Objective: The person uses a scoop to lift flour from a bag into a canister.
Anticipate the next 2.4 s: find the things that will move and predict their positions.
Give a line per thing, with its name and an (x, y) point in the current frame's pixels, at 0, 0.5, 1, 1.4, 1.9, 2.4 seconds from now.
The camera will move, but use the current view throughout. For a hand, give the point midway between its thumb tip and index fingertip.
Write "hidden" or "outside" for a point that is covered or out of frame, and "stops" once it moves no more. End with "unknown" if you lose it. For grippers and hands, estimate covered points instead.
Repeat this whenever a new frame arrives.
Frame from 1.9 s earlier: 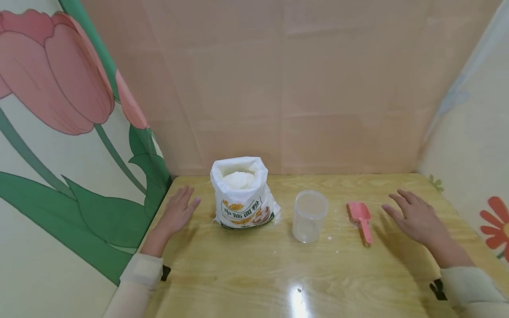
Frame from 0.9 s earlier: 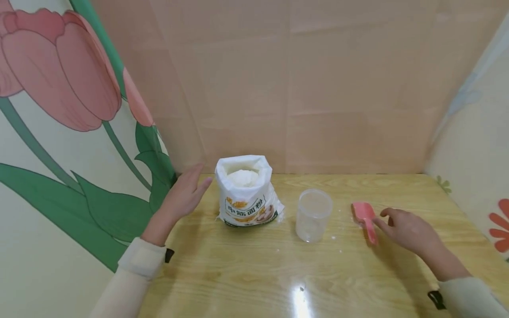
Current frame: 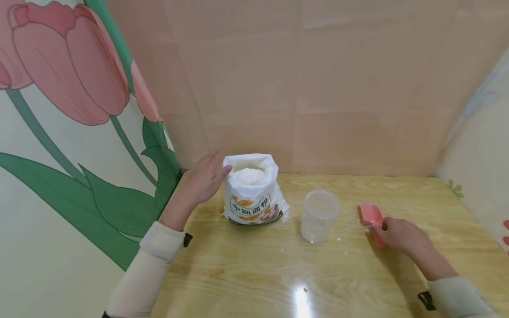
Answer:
pink plastic scoop: (372, 217) (371, 217) (371, 217) (373, 209) (367, 206) (368, 198)
left hand: (236, 158) (241, 155) (244, 158) stops
right hand: (387, 230) (386, 233) (391, 229) (397, 219) (392, 214) (393, 207)

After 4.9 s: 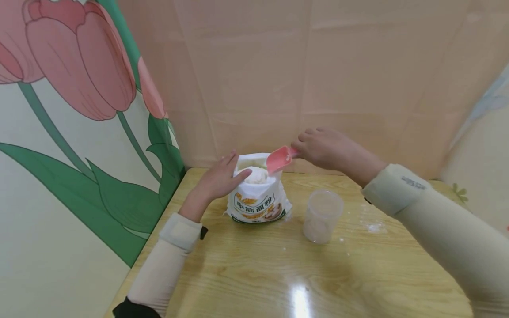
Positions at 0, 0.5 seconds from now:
pink plastic scoop: (282, 158) (273, 163)
right hand: (308, 156) (294, 159)

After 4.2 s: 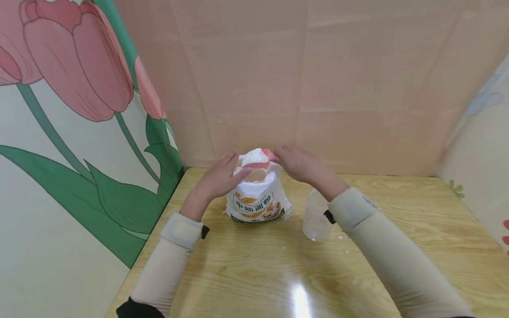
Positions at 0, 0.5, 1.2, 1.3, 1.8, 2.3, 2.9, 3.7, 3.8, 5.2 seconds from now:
pink plastic scoop: (262, 158) (271, 156) (294, 156) (300, 157) (320, 167) (335, 175) (341, 189) (342, 195) (342, 195) (334, 195)
right hand: (283, 161) (293, 160) (322, 162) (326, 164) (345, 174) (362, 184) (367, 197) (368, 202) (368, 200) (361, 194)

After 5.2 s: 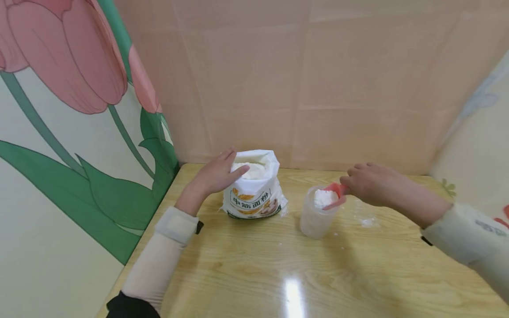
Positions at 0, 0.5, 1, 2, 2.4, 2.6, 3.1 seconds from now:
pink plastic scoop: (332, 194) (333, 190) (330, 186) (302, 160) (287, 156) (283, 154) (273, 161)
right hand: (359, 193) (356, 188) (353, 184) (329, 162) (316, 159) (310, 158) (297, 158)

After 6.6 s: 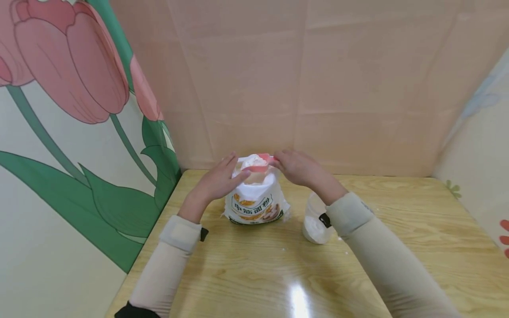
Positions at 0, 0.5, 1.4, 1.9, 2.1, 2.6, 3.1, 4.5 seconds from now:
pink plastic scoop: (261, 162) (270, 160) (292, 165) (309, 169) (313, 172) (326, 180) (336, 188) (344, 198)
right hand: (283, 165) (292, 164) (318, 171) (334, 177) (339, 180) (353, 190) (365, 197) (373, 204)

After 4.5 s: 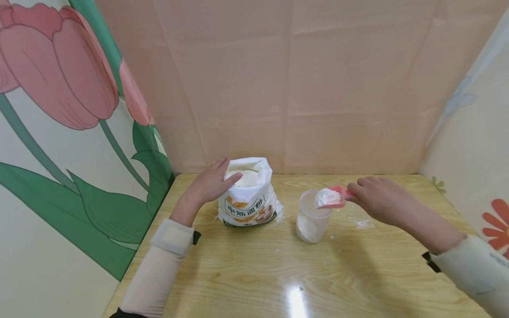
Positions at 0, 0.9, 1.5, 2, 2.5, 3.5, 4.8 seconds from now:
pink plastic scoop: (334, 196) (325, 193) (327, 193) (325, 183) (315, 172) (290, 159) (263, 165)
right hand: (362, 201) (349, 191) (352, 190) (352, 182) (347, 175) (319, 160) (284, 160)

